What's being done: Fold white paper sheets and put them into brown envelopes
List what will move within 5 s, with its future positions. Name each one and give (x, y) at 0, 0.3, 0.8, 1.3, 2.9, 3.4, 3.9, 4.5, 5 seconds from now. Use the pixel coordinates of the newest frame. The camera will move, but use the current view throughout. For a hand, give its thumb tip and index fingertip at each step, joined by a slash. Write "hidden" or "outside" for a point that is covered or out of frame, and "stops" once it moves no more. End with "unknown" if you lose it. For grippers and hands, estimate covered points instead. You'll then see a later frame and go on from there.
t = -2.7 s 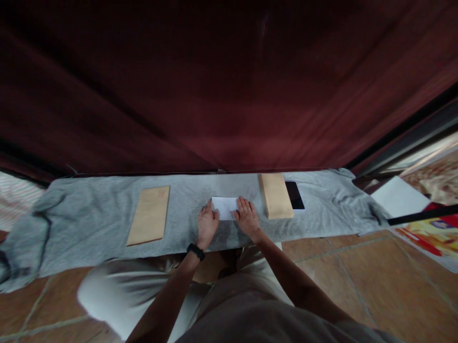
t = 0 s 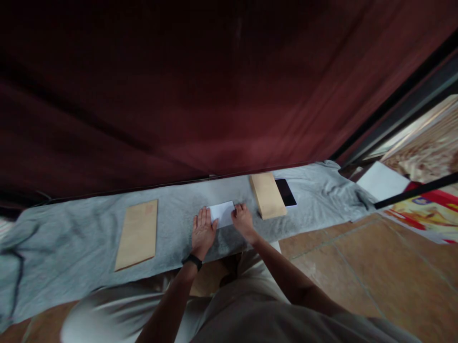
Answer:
folded white paper sheet: (221, 214) (221, 215) (228, 198) (222, 214) (215, 216) (217, 215) (219, 216) (221, 211) (220, 211)
brown envelope: (138, 233) (138, 233) (138, 233) (138, 233) (138, 233) (138, 233) (172, 217) (185, 222) (185, 222)
left hand: (215, 221)/(209, 210) (215, 222)/(209, 211) (219, 207)/(222, 204) (210, 217)/(210, 210) (200, 227)/(196, 215) unknown
right hand: (235, 213)/(233, 208) (233, 209)/(230, 211) (221, 217)/(217, 212) (233, 221)/(229, 213) (220, 224)/(223, 208) (219, 223)/(223, 208) (219, 223)/(223, 207) (219, 223)/(223, 208) (222, 220)/(223, 208)

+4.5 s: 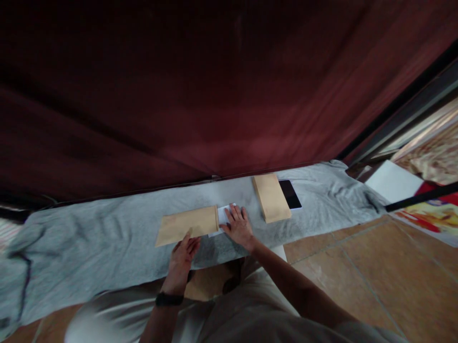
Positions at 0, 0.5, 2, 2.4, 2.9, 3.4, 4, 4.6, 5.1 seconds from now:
brown envelope: (188, 225) (187, 226) (190, 225) (189, 226) (188, 225) (187, 225) (196, 226) (200, 230) (200, 230)
left hand: (193, 236)/(192, 238) (216, 216)/(209, 206) (186, 225)/(179, 214) (207, 227)/(199, 214) (213, 233)/(201, 214) (213, 233)/(201, 214) (210, 241)/(209, 211) (214, 241)/(214, 212) (216, 241)/(219, 215)
right hand: (221, 226)/(226, 210) (225, 223)/(225, 210) (216, 228)/(214, 217) (219, 225)/(215, 217) (214, 215)/(214, 216) unknown

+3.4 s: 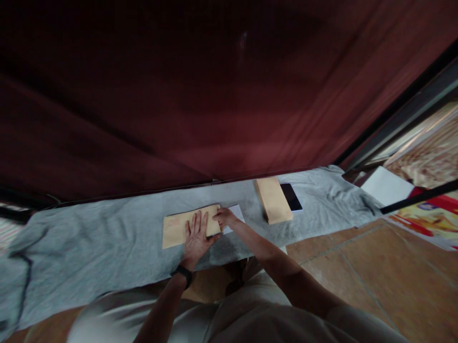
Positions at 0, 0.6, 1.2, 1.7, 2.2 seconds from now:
brown envelope: (192, 225) (201, 226) (205, 229) (206, 229) (210, 229)
left hand: (217, 233)/(205, 214) (214, 241)/(214, 211) (218, 242)/(218, 213) (220, 242)/(224, 215) (218, 244)/(221, 216)

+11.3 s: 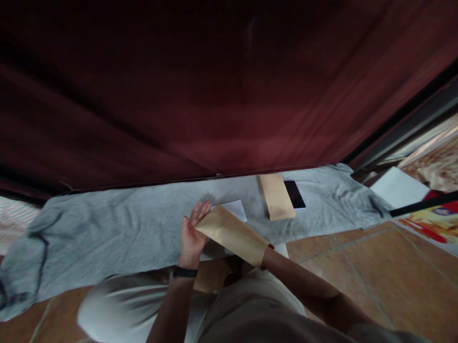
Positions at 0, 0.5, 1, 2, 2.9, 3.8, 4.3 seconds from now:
folded white paper sheet: (233, 210) (233, 210) (233, 210) (224, 212) (228, 215) (240, 203) (241, 210)
brown envelope: (231, 234) (224, 249) (197, 225) (186, 209) (181, 210) stops
left hand: (186, 217)/(200, 206) (231, 270)/(242, 232) (202, 240)/(203, 210) (191, 222)/(192, 198) (216, 223)/(213, 220) (221, 219)/(232, 210) (235, 215)/(238, 204)

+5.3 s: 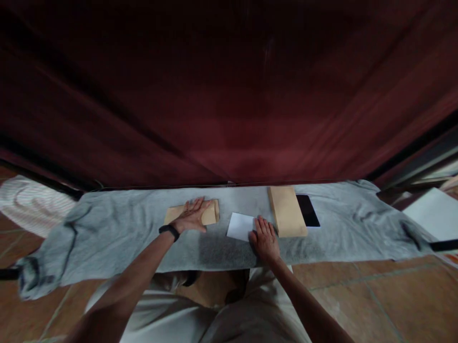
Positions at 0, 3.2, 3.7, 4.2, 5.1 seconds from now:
folded white paper sheet: (242, 227) (251, 232) (251, 232) (246, 228) (247, 228)
brown envelope: (192, 214) (243, 259) (216, 234) (209, 227) (201, 219)
left hand: (205, 231)/(210, 203) (231, 262)/(251, 248) (215, 248)/(199, 215) (207, 242)/(197, 208) (206, 235)/(207, 211)

